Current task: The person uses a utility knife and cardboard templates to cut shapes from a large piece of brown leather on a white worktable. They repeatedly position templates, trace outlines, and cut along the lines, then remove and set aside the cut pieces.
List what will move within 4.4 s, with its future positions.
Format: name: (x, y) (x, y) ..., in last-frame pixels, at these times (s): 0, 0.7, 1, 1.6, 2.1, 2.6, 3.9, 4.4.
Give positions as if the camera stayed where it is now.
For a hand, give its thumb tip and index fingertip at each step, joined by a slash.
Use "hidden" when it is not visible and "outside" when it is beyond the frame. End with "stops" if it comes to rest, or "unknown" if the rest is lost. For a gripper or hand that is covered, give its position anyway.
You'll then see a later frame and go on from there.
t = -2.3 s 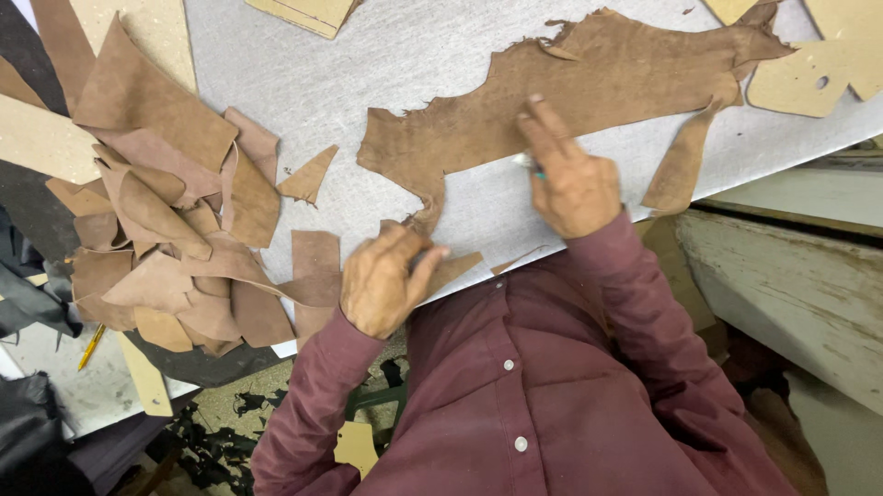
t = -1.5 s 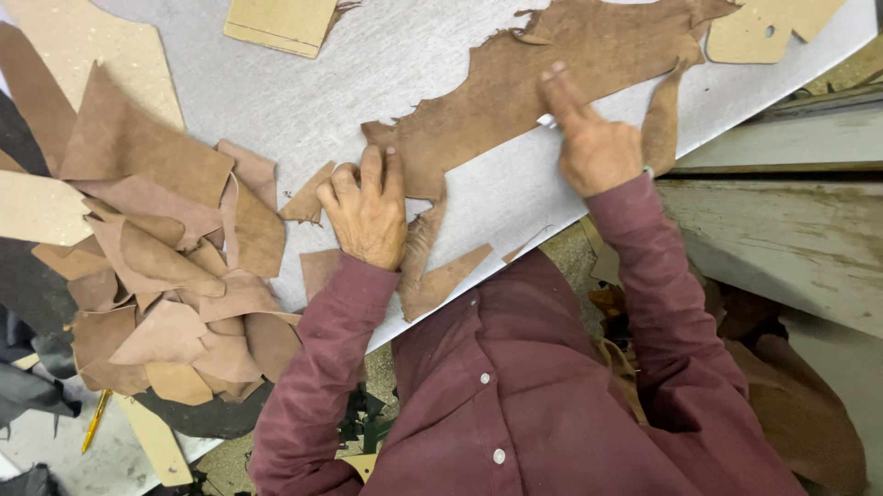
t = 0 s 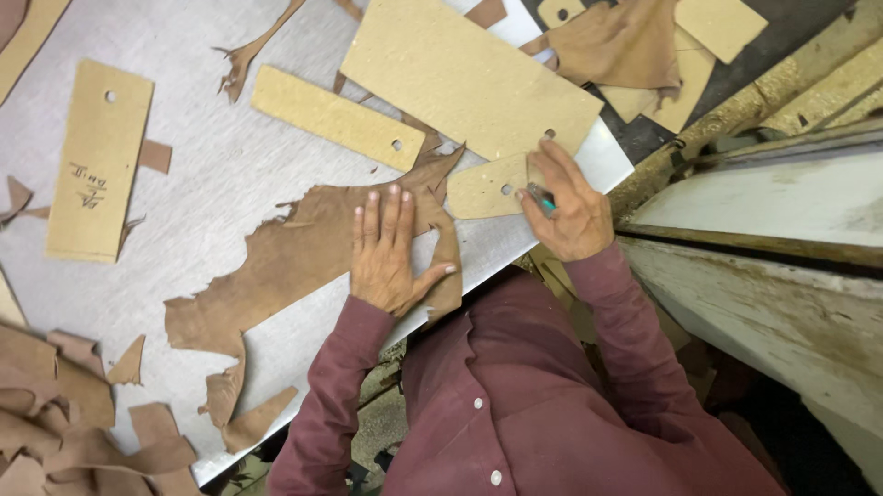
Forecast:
teal utility knife: (542, 200) (742, 28) (631, 84) (445, 130) (426, 202) (366, 278) (221, 296) (237, 291)
long narrow cardboard template: (338, 117) (338, 117) (338, 117) (338, 117) (324, 238) (264, 288) (261, 293) (275, 291)
large rectangular cardboard template: (462, 76) (610, 31) (530, 53) (458, 59) (458, 59) hidden hidden hidden
left hand: (447, 269)/(394, 199) (359, 278)/(285, 239) (350, 273)/(267, 239) (374, 293)/(283, 266) (272, 349)/(242, 333) (227, 332)/(213, 319) (349, 350)/(281, 303) (357, 369)/(300, 312)
right hand: (526, 194)/(540, 152) (681, 35)/(686, 30) (596, 67)/(595, 71) (429, 155)/(448, 115) (396, 199)/(397, 189) (352, 269)/(339, 250) (253, 296)/(225, 291) (264, 296)/(234, 286)

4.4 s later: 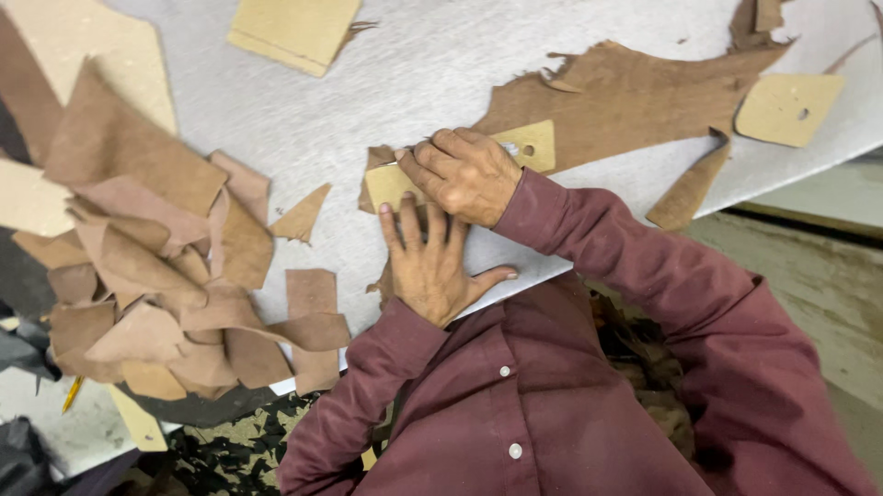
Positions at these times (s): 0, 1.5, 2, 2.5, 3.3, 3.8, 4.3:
teal utility knife: (411, 154) (412, 232) (457, 245) (580, 177) (534, 264) (545, 267) (617, 275)
long narrow cardboard template: (459, 165) (485, 160) (489, 160) (478, 161) (473, 240) (479, 242) (541, 249)
large ragged brown leather piece: (586, 107) (586, 107) (586, 107) (586, 107) (586, 107) (586, 107) (626, 108)
brown leather strip: hidden hidden hidden hidden (458, 158) (258, 145) (251, 150)
left hand: (517, 275)/(457, 199) (468, 149)/(512, 136) (468, 155)/(521, 138) (454, 150)/(500, 140) (407, 190)/(355, 173) (206, 173)/(165, 159) (497, 125)/(485, 111)
right hand: (438, 169)/(415, 147) (414, 245)/(418, 220) (455, 257)/(444, 236) (509, 189)/(490, 174) (516, 272)/(530, 216) (532, 266)/(536, 242) (591, 275)/(586, 253)

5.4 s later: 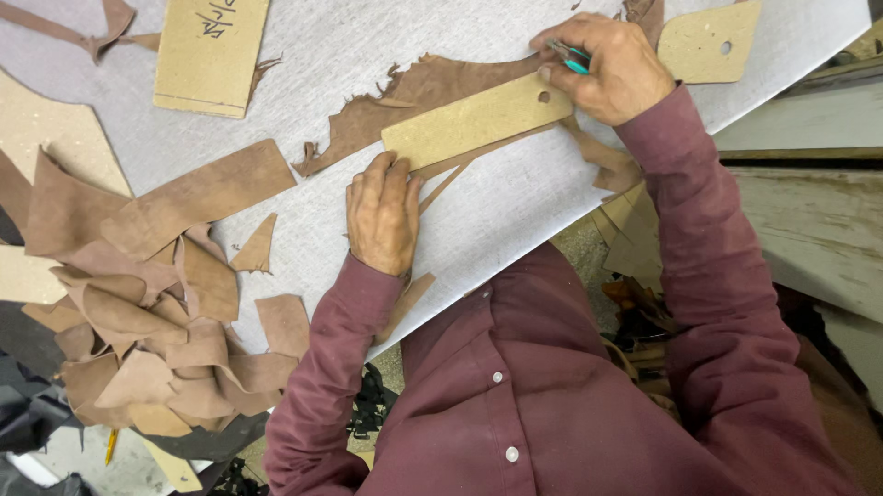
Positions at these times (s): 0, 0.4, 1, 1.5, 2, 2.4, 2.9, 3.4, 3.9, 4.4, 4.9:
teal utility knife: (570, 58) (599, 139) (612, 104) (531, 147) (605, 88) (443, 116) (639, 43) (593, 137) (585, 134) (405, 138) (516, 230)
long narrow cardboard template: (477, 121) (479, 121) (483, 119) (493, 120) (482, 123) (491, 125) (479, 125) (440, 154) (352, 86) (284, 99) (284, 99)
left hand: (413, 181)/(401, 159) (413, 182)/(403, 163) (397, 173)/(394, 150) (438, 140)/(484, 113) (477, 170)/(483, 125) (555, 231)/(499, 160) (531, 215)/(487, 141) (428, 197)/(420, 150) (352, 146)/(322, 98) (379, 124)/(345, 102) (451, 143)/(439, 112)
right hand: (557, 74)/(549, 56) (594, 141)/(573, 102) (609, 120)/(599, 86) (471, 175)/(453, 160) (611, 93)/(613, 76) (427, 134)/(405, 117) (660, 56)/(654, 38) (586, 130)/(596, 109) (590, 148)/(592, 125) (415, 164)/(411, 140) (486, 231)/(509, 210)

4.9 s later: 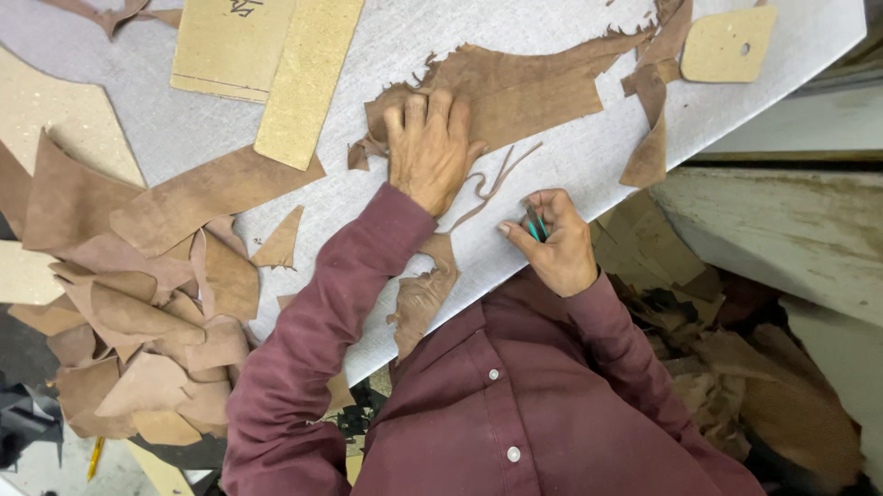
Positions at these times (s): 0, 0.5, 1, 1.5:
teal utility knife: (534, 225) (546, 218) (472, 244) (665, 189)
brown leather strip: (504, 113) (341, 201) (152, 214) (152, 214)
wrinkled brown leather scrap: (425, 292) (425, 292) (432, 287) (521, 147)
left hand: (468, 137)/(459, 105) (328, 222)/(303, 185) (320, 305)/(285, 285) (423, 146)/(417, 131)
right hand: (504, 225)/(526, 204) (513, 211)/(521, 202) (463, 233)/(468, 225) (640, 171)/(672, 158)

